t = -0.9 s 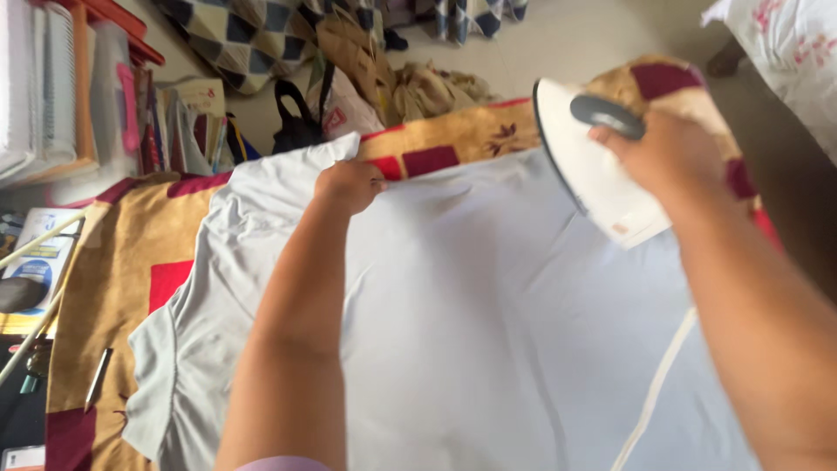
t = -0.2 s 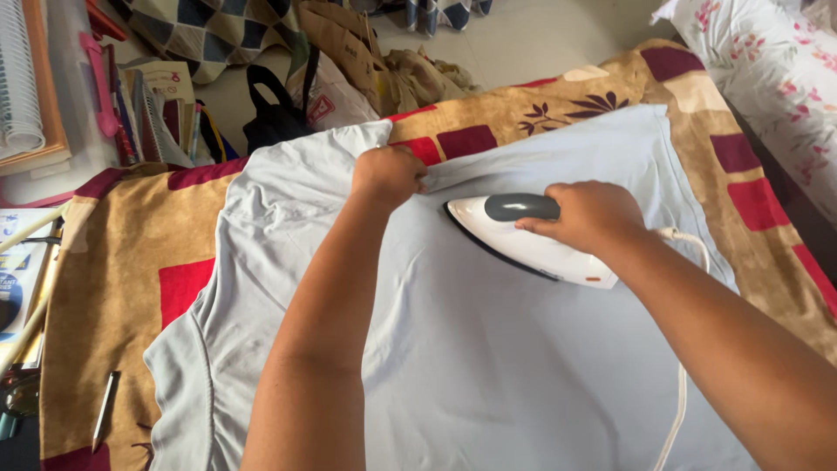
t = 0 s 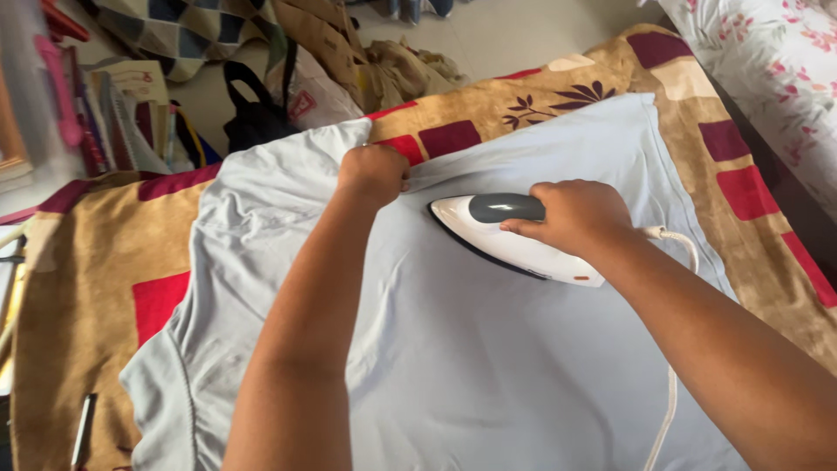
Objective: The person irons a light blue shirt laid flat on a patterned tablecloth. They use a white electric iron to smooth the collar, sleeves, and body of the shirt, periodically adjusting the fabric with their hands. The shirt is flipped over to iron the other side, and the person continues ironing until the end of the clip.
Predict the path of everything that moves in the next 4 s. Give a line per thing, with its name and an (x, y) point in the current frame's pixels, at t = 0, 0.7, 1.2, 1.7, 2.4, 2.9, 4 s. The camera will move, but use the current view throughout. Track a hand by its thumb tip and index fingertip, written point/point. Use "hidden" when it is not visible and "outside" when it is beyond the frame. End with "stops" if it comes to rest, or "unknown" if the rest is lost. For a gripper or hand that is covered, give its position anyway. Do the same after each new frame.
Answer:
white electric iron: (515, 237) (521, 221) (520, 212) (516, 210) (500, 215) (493, 221) (403, 290)
light blue shirt: (438, 321) (452, 310) (462, 298) (470, 301) (457, 305) (456, 326) (465, 374)
left hand: (405, 186)/(402, 181) (389, 143)/(392, 139) (478, 150)/(469, 141) (431, 79)/(430, 82) (353, 160)/(340, 143) (307, 276)/(276, 247) (230, 293)/(218, 304)
right hand: (505, 231)/(545, 217) (520, 234)/(553, 205) (514, 220)/(548, 199) (519, 219)/(548, 190) (499, 225)/(516, 186) (485, 225)/(515, 196) (401, 298)/(422, 258)

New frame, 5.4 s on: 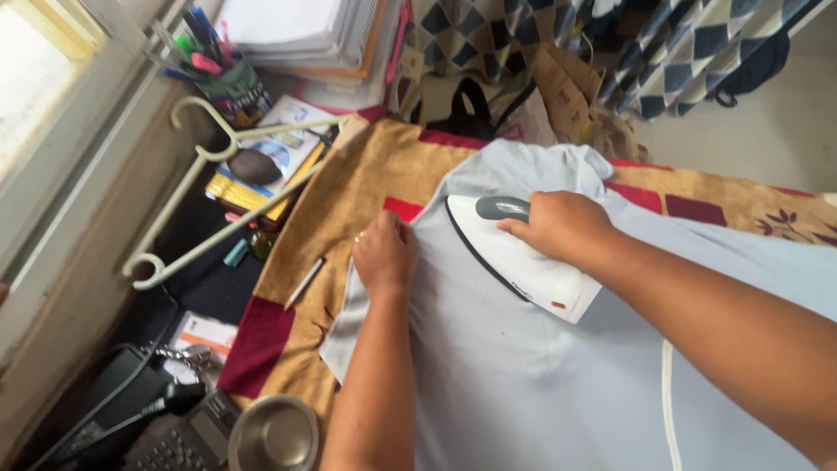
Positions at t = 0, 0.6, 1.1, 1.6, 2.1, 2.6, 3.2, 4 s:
white electric iron: (523, 253) (502, 239) (510, 266) (524, 290) (532, 315) (547, 325) (640, 440) (661, 391)
light blue shirt: (595, 360) (583, 363) (585, 377) (591, 377) (598, 401) (609, 405) (649, 397) (650, 390)
left hand: (403, 225)/(396, 227) (402, 225)/(397, 229) (402, 223)/(397, 229) (396, 222)/(390, 226) (385, 219)/(383, 223) (386, 218)/(382, 221) (416, 227)/(396, 225) (550, 348)/(525, 307)
right hand: (500, 229)/(537, 223) (484, 213)/(519, 208) (494, 248)/(524, 238) (504, 275)/(535, 261) (515, 307)/(539, 285) (536, 319)/(564, 299) (638, 452)/(676, 435) (653, 380)/(690, 374)

